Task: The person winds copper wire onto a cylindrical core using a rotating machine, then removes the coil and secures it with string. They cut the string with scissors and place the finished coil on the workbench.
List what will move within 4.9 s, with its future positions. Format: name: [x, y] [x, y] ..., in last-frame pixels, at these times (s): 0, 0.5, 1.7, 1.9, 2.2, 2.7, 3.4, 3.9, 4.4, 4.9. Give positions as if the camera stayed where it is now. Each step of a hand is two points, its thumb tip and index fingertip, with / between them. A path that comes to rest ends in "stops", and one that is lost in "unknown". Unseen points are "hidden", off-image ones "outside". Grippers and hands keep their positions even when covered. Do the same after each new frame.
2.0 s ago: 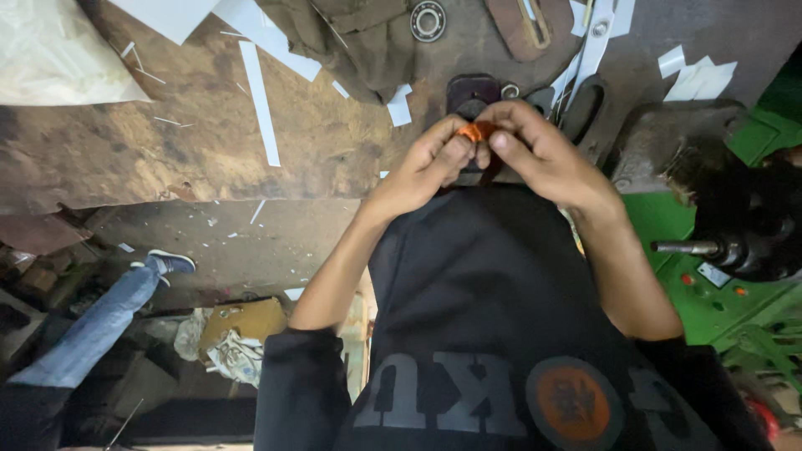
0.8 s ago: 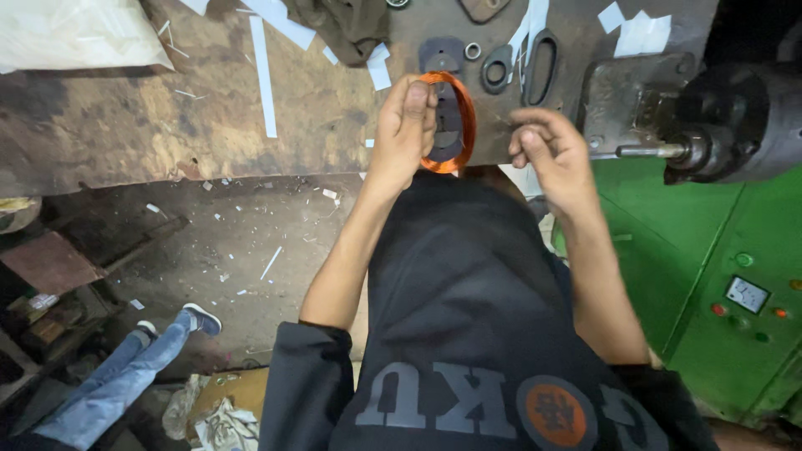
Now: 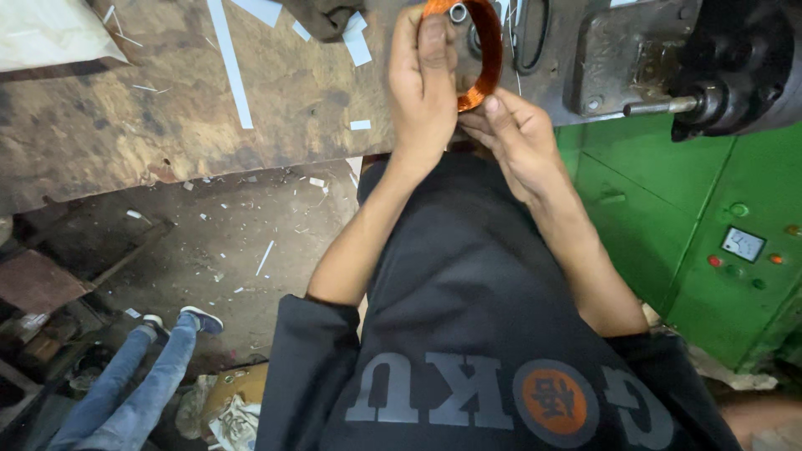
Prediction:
copper wire coil: [466, 53] [468, 52] [464, 24] [463, 23] [464, 39] [456, 52] [456, 50] [464, 26] [470, 17] [470, 9]
white string: [518, 75] [518, 75] [518, 75] [518, 75] [518, 75] [482, 140] [484, 132] [484, 132] [496, 127] [490, 183]
left hand: [435, 26]/[450, 27] [445, 54]/[455, 45] [470, 101]/[467, 64] [471, 106]/[470, 66] [464, 106]/[469, 77] [449, 102]/[457, 83] [453, 101]/[451, 79] [459, 92]/[460, 82] [474, 68]/[475, 70] [477, 67]/[476, 67]
right hand: [490, 99]/[463, 89] [492, 86]/[467, 83] [502, 78]/[480, 79] [501, 73]/[476, 76] [501, 79]/[477, 77] [488, 106]/[492, 91] [475, 104]/[473, 90] [476, 152]/[475, 138] [443, 159]/[450, 145] [487, 190]/[484, 175]

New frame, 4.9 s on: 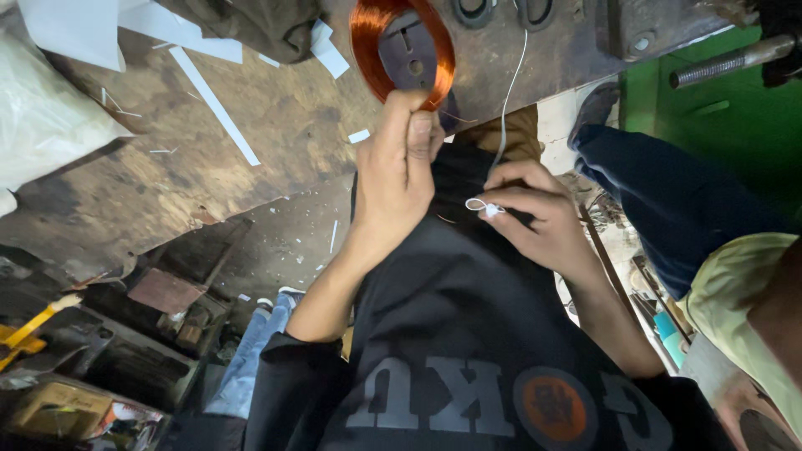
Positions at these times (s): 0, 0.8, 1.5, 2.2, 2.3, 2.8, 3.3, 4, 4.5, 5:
copper wire coil: [402, 50] [415, 68] [325, 43] [273, 39] [264, 32] [264, 21] outside outside outside outside
black-handled scissors: [504, 10] [504, 10] [504, 10] [504, 10] [504, 10] [497, 10] [495, 145] [361, 101] [354, 118] [487, 100]
white string: [486, 205] [476, 180] [439, 166] [418, 175] [436, 166] [419, 27] stops
left hand: [427, 116]/[430, 106] [431, 123]/[435, 129] [343, 106]/[360, 109] [322, 98]/[333, 86] [313, 88]/[327, 77] [285, 34]/[311, 28] outside outside outside outside
right hand: [485, 214]/[479, 198] [498, 192]/[484, 173] [515, 178]/[514, 154] [455, 164]/[451, 148] [491, 146]/[488, 133] [476, 76]/outside [510, 215]/[514, 133] [494, 151]/[441, 41] [496, 136]/[424, 60] [612, 134]/[546, 32]

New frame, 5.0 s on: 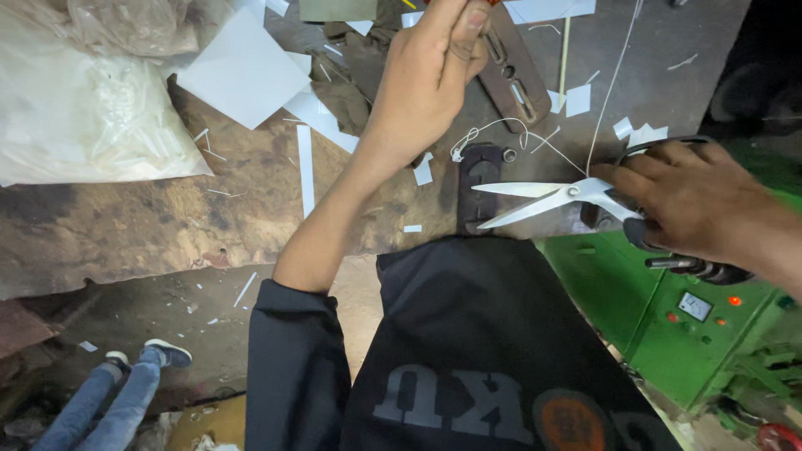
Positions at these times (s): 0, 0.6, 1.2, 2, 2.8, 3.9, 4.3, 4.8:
copper wire coil: outside [496, 1] outside [445, 5] outside outside outside outside
black-handled scissors: [581, 192] [544, 190] [537, 174] stops
white string: [516, 128] [516, 128] [472, 132] [538, 117] [491, 122] [489, 67] [455, 108] [522, 130]
left hand: [479, 11]/[488, 7] [504, 38]/[503, 47] [475, 53]/[483, 42] [487, 75]/[493, 48] [455, 22]/[467, 22] outside/[403, 11] outside/[406, 22] outside/[409, 13]
right hand: [632, 244]/[598, 170] [561, 210]/[567, 177] [502, 124]/[498, 111] [582, 94]/[568, 93] [541, 126]/[539, 112] [539, 125]/[544, 80] [511, 113]/[503, 101] [546, 116]/[552, 101]

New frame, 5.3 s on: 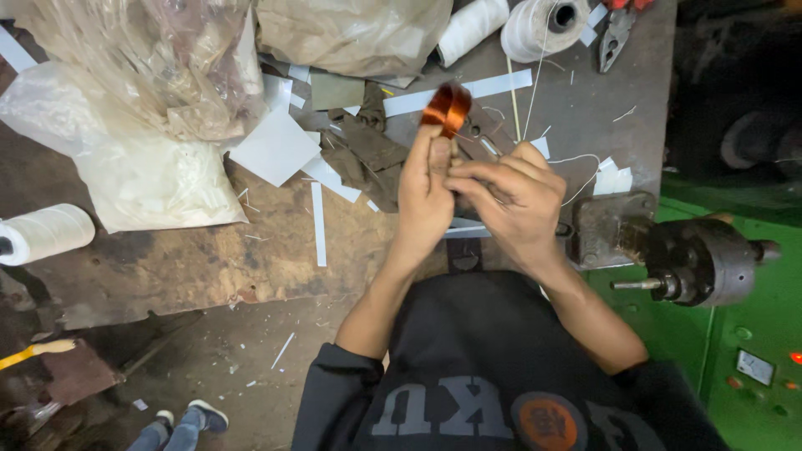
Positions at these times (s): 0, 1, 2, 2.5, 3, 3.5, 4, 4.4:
copper wire coil: [446, 110] [440, 127] [448, 155] [449, 155] [449, 161] [455, 162] [466, 160] [461, 158]
white string: [570, 165] [520, 194] [483, 181] [480, 178] [476, 188] [463, 207] [546, 171] [538, 170]
left hand: [441, 142]/[449, 134] [454, 175]/[452, 167] [455, 195]/[449, 192] [449, 194]/[426, 155] [471, 211]/[455, 187] [450, 239]/[453, 222] [468, 197]/[469, 187] [469, 196]/[469, 185]
right hand: [453, 185]/[460, 169] [554, 252]/[547, 237] [480, 201]/[481, 184] [472, 192]/[480, 189] [474, 196]/[477, 194] [470, 209]/[475, 200] [489, 210]/[480, 202] [500, 211]/[485, 191]

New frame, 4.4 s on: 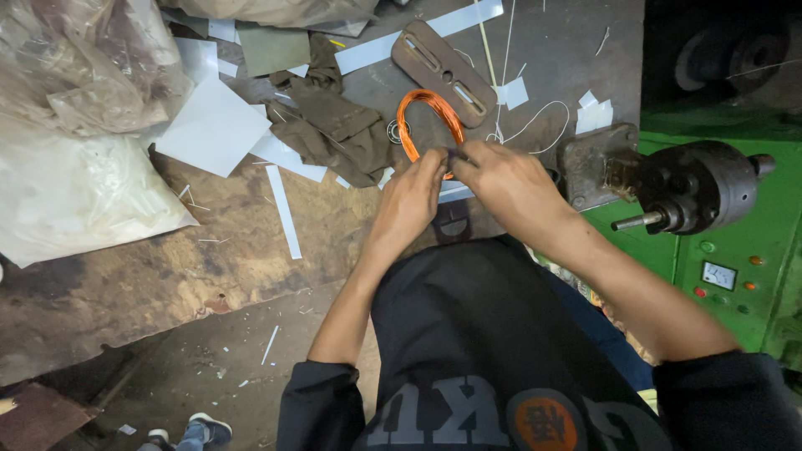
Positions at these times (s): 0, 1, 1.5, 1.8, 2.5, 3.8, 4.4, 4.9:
white string: [516, 133] [506, 135] [498, 143] [496, 146] [498, 136] [480, 167] [492, 156] [502, 144]
right hand: [480, 184]/[461, 163] [455, 166]/[446, 167] [456, 174]/[452, 170] [462, 173]/[463, 163] [470, 172]/[468, 162] [479, 185]/[483, 181] [503, 194]/[482, 207] [527, 155]/[500, 170]

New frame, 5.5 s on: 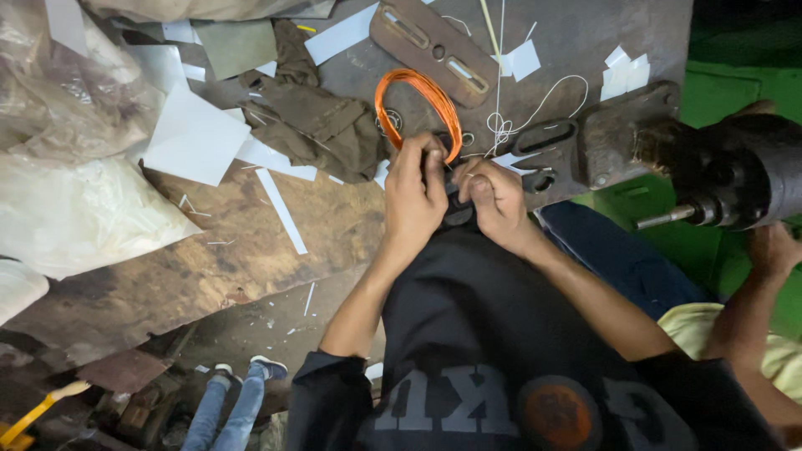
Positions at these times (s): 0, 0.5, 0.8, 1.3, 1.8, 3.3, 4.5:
black-handled scissors: [508, 163] [508, 163] [508, 163] [508, 163] [508, 163] [508, 163] [491, 198]
white string: [497, 130] [492, 129] [490, 131] [490, 145] [479, 146] [436, 158] [480, 151]
left hand: [435, 154]/[434, 147] [436, 168]/[436, 147] [433, 170]/[425, 154] [430, 183]/[422, 173] [425, 184]/[421, 177] [434, 179]/[426, 173] [429, 176]/[423, 159]
right hand: [480, 177]/[468, 194] [464, 166]/[468, 143] [463, 170]/[469, 146] [493, 181]/[494, 170] [459, 177]/[462, 148] [444, 158]/[443, 149] [543, 190]/[541, 149]

